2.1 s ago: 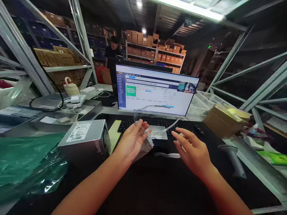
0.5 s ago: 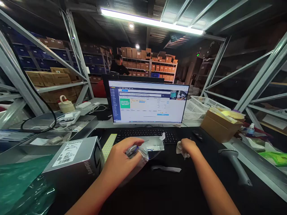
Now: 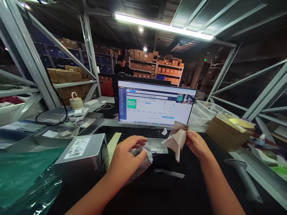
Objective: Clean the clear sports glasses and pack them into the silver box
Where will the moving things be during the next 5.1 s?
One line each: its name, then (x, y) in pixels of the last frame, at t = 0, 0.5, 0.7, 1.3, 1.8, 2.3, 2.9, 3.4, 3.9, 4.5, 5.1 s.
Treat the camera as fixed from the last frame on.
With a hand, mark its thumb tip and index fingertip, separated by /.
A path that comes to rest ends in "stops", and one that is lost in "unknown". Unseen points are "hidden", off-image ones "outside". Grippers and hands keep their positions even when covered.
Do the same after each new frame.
clear sports glasses: (152, 147) (148, 142) (149, 143) (160, 146) (160, 150) (161, 153) (158, 153) (154, 154) (156, 153) (159, 159) (152, 169)
light grey cleaning cloth: (176, 140) (156, 152) (157, 156) (166, 156) (166, 158) (180, 165) (191, 141) (163, 156) (153, 171) (151, 179) (166, 179)
grey fabric pouch with blue drawstring: (140, 164) (134, 169) (136, 168) (121, 171) (119, 172) (119, 172) (144, 164) (146, 160) hidden hidden (133, 174)
left hand: (142, 149)/(147, 141) (142, 149)/(147, 139) (142, 148)/(148, 138) (156, 156)/(160, 146) (153, 154)/(157, 143) (151, 157)/(161, 145) (147, 153)/(155, 140) (147, 157)/(159, 144) (149, 154)/(155, 151) (154, 158)/(158, 159) (143, 154)/(150, 150)
right hand: (186, 130)/(182, 134) (154, 163)/(146, 159) (153, 166)/(147, 160) (158, 157)/(168, 160) (169, 146)/(171, 151) (175, 146)/(181, 148) (191, 143)/(192, 140) (172, 150)/(163, 143) (157, 162)/(166, 167) (155, 167)/(170, 171) (170, 186)/(189, 176)

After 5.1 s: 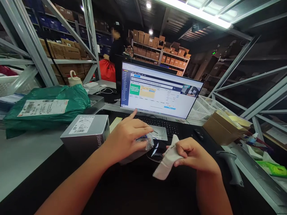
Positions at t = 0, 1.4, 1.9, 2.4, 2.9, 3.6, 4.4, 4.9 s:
clear sports glasses: (156, 150) (160, 152) (154, 139) (160, 141) (152, 142) (160, 146) (159, 128) (164, 129)
light grey cleaning cloth: (168, 160) (168, 169) (163, 147) (161, 157) (155, 148) (155, 164) (161, 143) (172, 149)
grey fabric pouch with blue drawstring: (137, 153) (152, 152) (135, 156) (136, 156) (137, 156) (131, 154) (124, 153) (126, 150)
left hand: (147, 137)/(154, 134) (155, 145)/(160, 143) (149, 137)/(156, 134) (150, 141)/(159, 141) (150, 136)/(155, 136) (158, 143)/(164, 143) (153, 144)/(162, 133) (151, 149)/(163, 136)
right hand: (172, 166)/(189, 160) (170, 166)/(189, 165) (161, 151)/(174, 141) (166, 146)/(166, 148) (162, 147)/(155, 148) (159, 149)/(168, 154) (156, 147)/(169, 159) (172, 137)/(186, 145)

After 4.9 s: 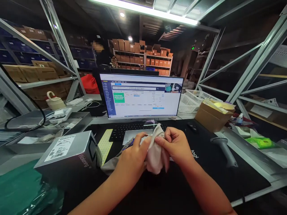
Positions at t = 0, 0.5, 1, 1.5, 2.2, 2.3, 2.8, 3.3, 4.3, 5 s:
clear sports glasses: (149, 131) (148, 133) (157, 136) (151, 131) (150, 130) (149, 133) (146, 131) (152, 127) (153, 132) (148, 128)
light grey cleaning cloth: (157, 150) (147, 151) (167, 155) (153, 143) (162, 143) (162, 138) (153, 137) (155, 142) (167, 139) (159, 136)
grey fabric pouch with blue drawstring: (113, 162) (108, 168) (111, 162) (107, 166) (110, 163) (109, 165) (104, 166) (107, 165) hidden (141, 151)
left hand: (142, 155)/(150, 139) (139, 151)/(147, 139) (144, 156)/(155, 149) (143, 145)/(147, 143) (146, 144)/(149, 143) (144, 143)/(147, 140) (143, 142)/(144, 137) (145, 144)/(147, 141) (144, 145)/(146, 146) (139, 139)/(142, 139)
right hand: (155, 138)/(170, 143) (146, 154)/(158, 163) (164, 139)/(179, 137) (151, 144)/(165, 151) (162, 131)/(169, 134) (164, 129)/(167, 129) (154, 138)/(156, 131) (146, 148)/(160, 148) (165, 134)/(164, 129) (155, 134)/(156, 133)

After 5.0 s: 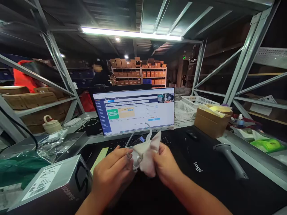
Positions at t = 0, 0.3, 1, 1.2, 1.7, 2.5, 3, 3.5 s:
clear sports glasses: (138, 146) (143, 156) (136, 148) (138, 141) (141, 142) (140, 144) (136, 148) (134, 144)
light grey cleaning cloth: (148, 155) (176, 132) (153, 151) (152, 148) (144, 160) (148, 167) (150, 167) (133, 180)
grey fabric pouch with blue drawstring: (128, 176) (118, 187) (121, 173) (97, 196) stops
left hand: (130, 159)/(132, 159) (124, 163)/(126, 168) (120, 162)/(119, 156) (137, 167)/(141, 160) (142, 167)/(142, 171) (134, 164)/(139, 168) (128, 159)/(134, 164) (130, 162)/(135, 166)
right hand: (143, 154)/(146, 151) (171, 132)/(173, 132) (149, 153)/(160, 155) (150, 147)/(151, 146) (140, 165)/(158, 168) (155, 160)/(159, 162) (145, 151)/(143, 150) (133, 173)/(129, 166)

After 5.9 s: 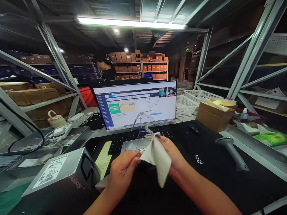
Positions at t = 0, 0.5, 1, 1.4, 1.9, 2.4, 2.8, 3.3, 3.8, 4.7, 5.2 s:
clear sports glasses: (143, 139) (143, 140) (142, 143) (144, 140) (148, 145) (155, 145) (147, 141) (147, 141) (146, 140) (137, 143) (139, 143)
light grey cleaning cloth: (157, 157) (155, 161) (155, 148) (146, 160) (144, 168) (150, 157) (145, 153) (144, 156) (142, 155) (142, 157) (148, 157)
left hand: (138, 157)/(142, 160) (139, 157)/(140, 165) (134, 154)/(137, 164) (137, 157)/(140, 168) (140, 159)/(139, 176) (146, 161)/(146, 176) (135, 160)/(139, 174) (137, 159)/(139, 174) (137, 159)/(140, 175) (125, 158)/(132, 171) (129, 158)/(134, 172)
right hand: (155, 136)/(151, 140) (154, 139)/(151, 143) (158, 136)/(157, 140) (149, 145)/(146, 142) (143, 155)/(142, 152) (141, 148)/(142, 146) (143, 147)/(150, 140) (145, 147)/(144, 148) (142, 159)/(145, 148) (141, 156)/(145, 148) (142, 147)/(144, 145)

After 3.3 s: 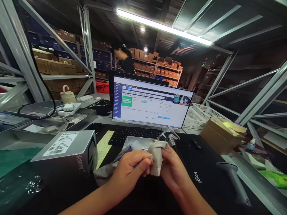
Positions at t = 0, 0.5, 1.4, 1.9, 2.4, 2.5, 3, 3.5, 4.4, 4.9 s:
clear sports glasses: (162, 142) (163, 142) (152, 141) (153, 142) (150, 144) (152, 145) (150, 144) (152, 143) (150, 139) (156, 144)
light grey cleaning cloth: (157, 156) (157, 155) (153, 157) (159, 159) (184, 134) (176, 137) (156, 148) (158, 149) (158, 165) (152, 170)
left hand: (151, 158)/(148, 173) (152, 158)/(149, 175) (142, 153)/(143, 169) (144, 154)/(145, 170) (147, 157)/(143, 174) (148, 158)/(144, 175) (150, 156)/(147, 170) (150, 157)/(147, 171) (144, 153)/(147, 158) (149, 160)/(147, 178)
right hand: (160, 148)/(157, 149) (160, 159)/(159, 149) (155, 157)/(157, 149) (156, 147)/(155, 145) (186, 140)/(184, 135) (183, 145)/(179, 136) (160, 155)/(153, 150) (160, 155)/(154, 152) (163, 141)/(158, 142) (155, 159)/(150, 161)

